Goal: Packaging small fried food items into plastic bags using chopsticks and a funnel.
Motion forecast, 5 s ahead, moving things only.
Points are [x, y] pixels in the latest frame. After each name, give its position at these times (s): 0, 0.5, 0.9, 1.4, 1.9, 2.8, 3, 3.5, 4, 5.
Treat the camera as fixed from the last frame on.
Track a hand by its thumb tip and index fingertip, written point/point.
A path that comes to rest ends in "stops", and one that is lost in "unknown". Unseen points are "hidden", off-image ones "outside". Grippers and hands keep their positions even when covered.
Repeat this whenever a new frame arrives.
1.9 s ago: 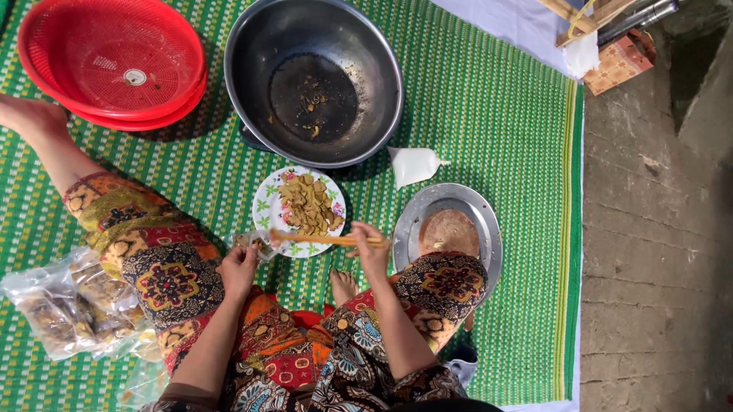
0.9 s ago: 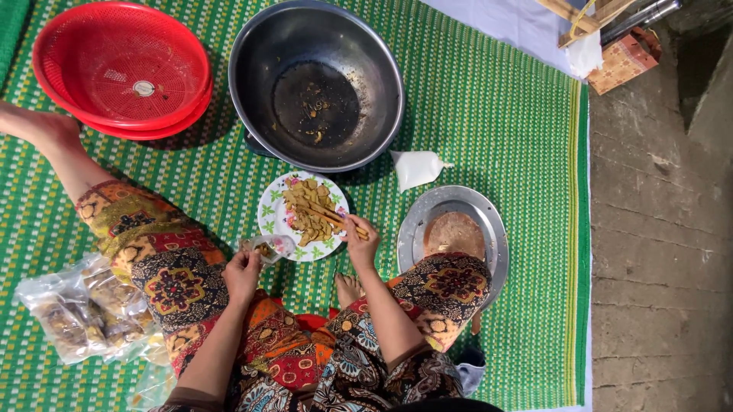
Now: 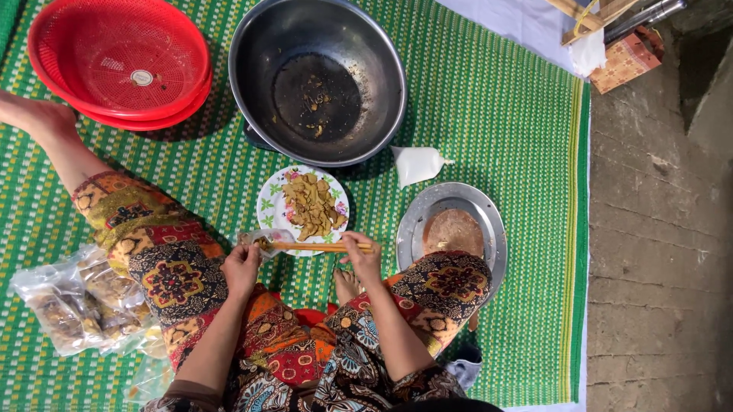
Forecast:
pair of wooden chopsticks: [322, 246] [335, 222] [331, 226] [318, 247] [331, 217] [335, 222] [335, 235] [339, 238] [333, 225] [339, 221]
right hand: [344, 236]/[341, 232] [349, 223]/[349, 218] [344, 226]/[345, 222] [340, 240]/[337, 236] [348, 220]/[345, 216] [352, 221]/[350, 219] [358, 228]/[354, 223] [348, 233]/[346, 228] [341, 226]/[340, 221] [366, 217]/[364, 214]

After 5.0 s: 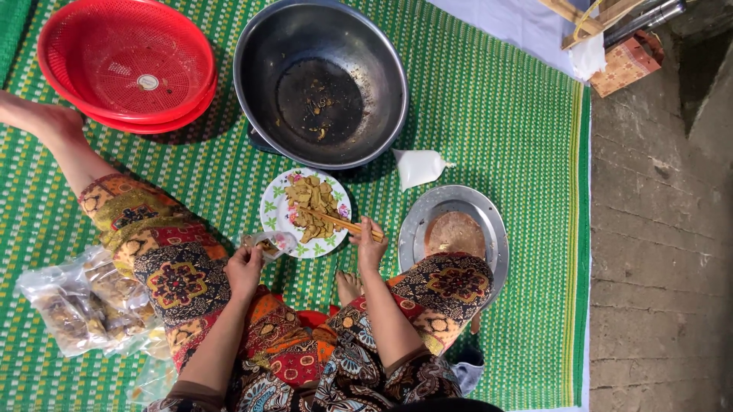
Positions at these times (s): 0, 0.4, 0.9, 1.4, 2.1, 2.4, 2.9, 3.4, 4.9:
pair of wooden chopsticks: [340, 222] [332, 245] [333, 240] [321, 210] [347, 218] [345, 221] [323, 248] [343, 209] [331, 214]
right hand: [367, 218]/[365, 215] [359, 233]/[355, 229] [347, 233]/[344, 226] [328, 217]/[327, 212] [375, 213]/[372, 210] [373, 216]/[371, 212] [343, 236]/[340, 231] [359, 210]/[358, 205] [345, 218]/[345, 212]

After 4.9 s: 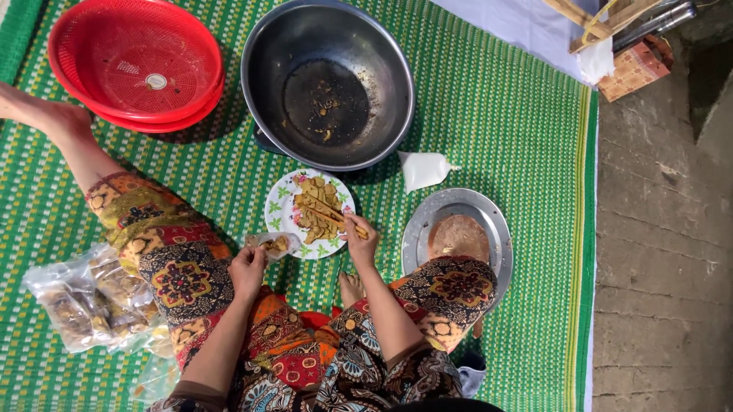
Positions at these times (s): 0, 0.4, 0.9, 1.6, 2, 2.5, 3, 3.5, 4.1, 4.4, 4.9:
pair of wooden chopsticks: [333, 214] [341, 217] [326, 248] [341, 214] [350, 223] [327, 250] [338, 218] [341, 218] [338, 221] [342, 235] [348, 227]
right hand: [346, 219]/[346, 213] [363, 219]/[362, 214] [349, 236]/[346, 234] [357, 219]/[357, 214] [372, 222]/[370, 216] [351, 239]/[349, 233] [352, 217]/[351, 212] [361, 218]/[360, 215] [359, 217]/[359, 215] [370, 226]/[366, 224] [366, 221]/[362, 215]

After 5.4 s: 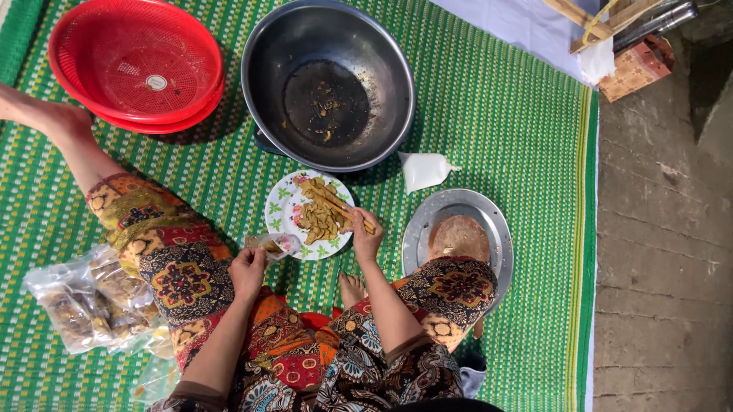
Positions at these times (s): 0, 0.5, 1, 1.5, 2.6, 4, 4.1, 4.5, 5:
pair of wooden chopsticks: [340, 206] [336, 205] [336, 204] [341, 210] [346, 217] [335, 227] [333, 225] [338, 233] [343, 246]
right hand: [357, 210]/[356, 206] [353, 211]/[350, 207] [354, 209]/[352, 204] [357, 209]/[356, 207] [370, 212]/[370, 210] [346, 224]/[348, 217] [344, 224]/[345, 218] [358, 229]/[357, 225] [360, 235]/[357, 231]

